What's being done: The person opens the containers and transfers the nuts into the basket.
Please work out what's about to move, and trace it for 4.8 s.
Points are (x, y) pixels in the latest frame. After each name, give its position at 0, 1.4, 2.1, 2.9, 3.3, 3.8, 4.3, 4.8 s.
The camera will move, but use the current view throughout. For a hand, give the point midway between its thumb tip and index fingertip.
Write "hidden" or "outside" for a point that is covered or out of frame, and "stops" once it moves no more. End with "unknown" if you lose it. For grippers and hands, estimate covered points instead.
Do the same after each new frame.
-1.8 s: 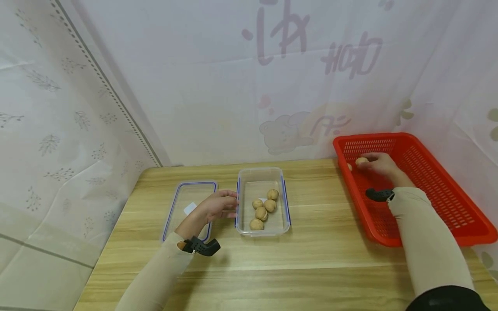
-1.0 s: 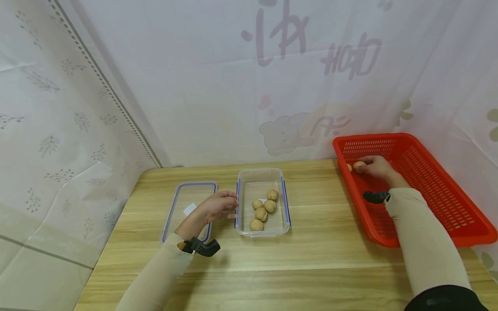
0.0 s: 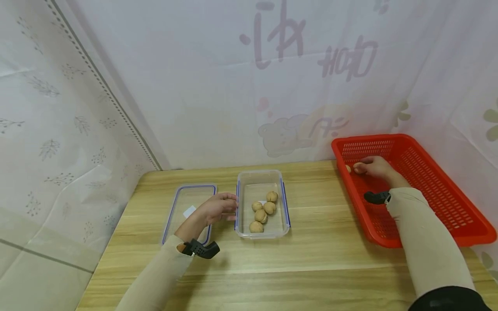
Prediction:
right hand: (355, 163) (355, 159) (341, 163) (310, 168) (291, 173) (271, 180) (258, 184) (247, 191)

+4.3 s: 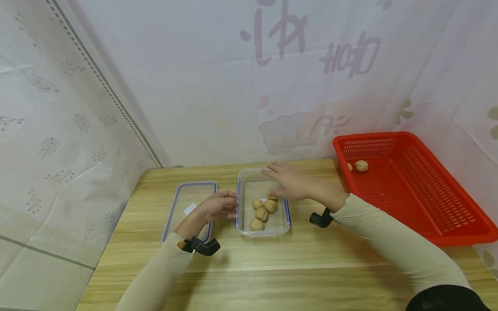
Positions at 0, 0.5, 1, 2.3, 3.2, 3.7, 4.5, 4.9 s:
walnut: (258, 204) (258, 204) (258, 204) (254, 200) (251, 191) (253, 187) (279, 164) (302, 150)
right hand: (259, 183) (248, 189) (247, 194) (246, 201) (243, 192) (244, 189) (270, 164) (295, 149)

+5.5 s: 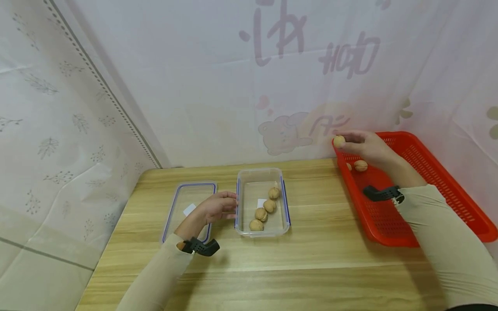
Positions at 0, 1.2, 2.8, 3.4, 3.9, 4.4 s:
walnut: (339, 141) (370, 148) (374, 164) stops
right hand: (332, 140) (365, 146) (371, 164) unknown

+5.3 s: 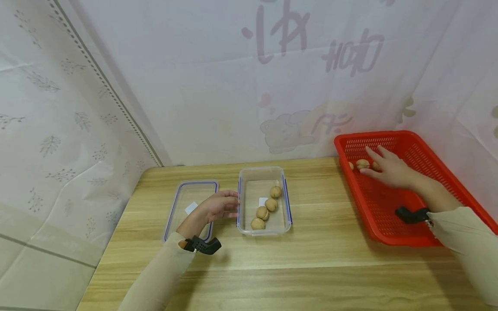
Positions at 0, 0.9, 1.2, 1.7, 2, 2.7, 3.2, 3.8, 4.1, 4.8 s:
right hand: (359, 159) (329, 166) (317, 172) (297, 177) (285, 184) (259, 198) (251, 209) (246, 218) (248, 226) (247, 229)

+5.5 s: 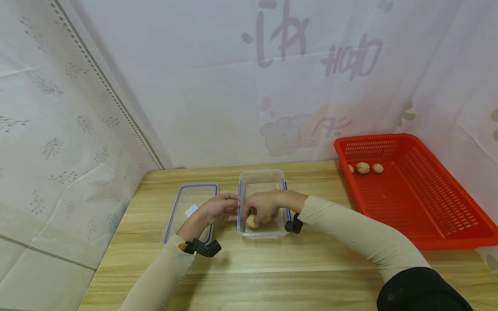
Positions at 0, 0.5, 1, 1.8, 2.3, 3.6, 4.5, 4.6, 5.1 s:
walnut: (252, 221) (255, 215) (257, 212) (272, 189) (295, 170) (357, 159) (356, 176) stops
right hand: (243, 224) (247, 217) (249, 213) (263, 191) (287, 169) (352, 157) (349, 174) stops

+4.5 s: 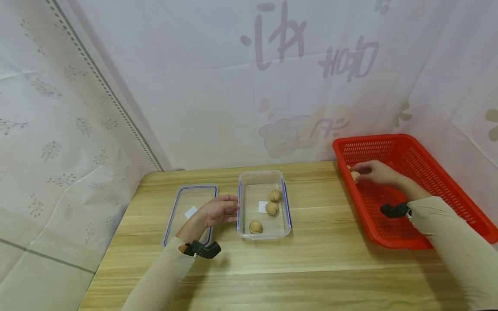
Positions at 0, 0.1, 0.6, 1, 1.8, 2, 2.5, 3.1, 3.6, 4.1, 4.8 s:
right hand: (347, 175) (347, 176) (346, 177) (346, 178) (356, 162) (356, 160) (352, 159) (334, 167) (318, 175) (298, 183) (273, 193)

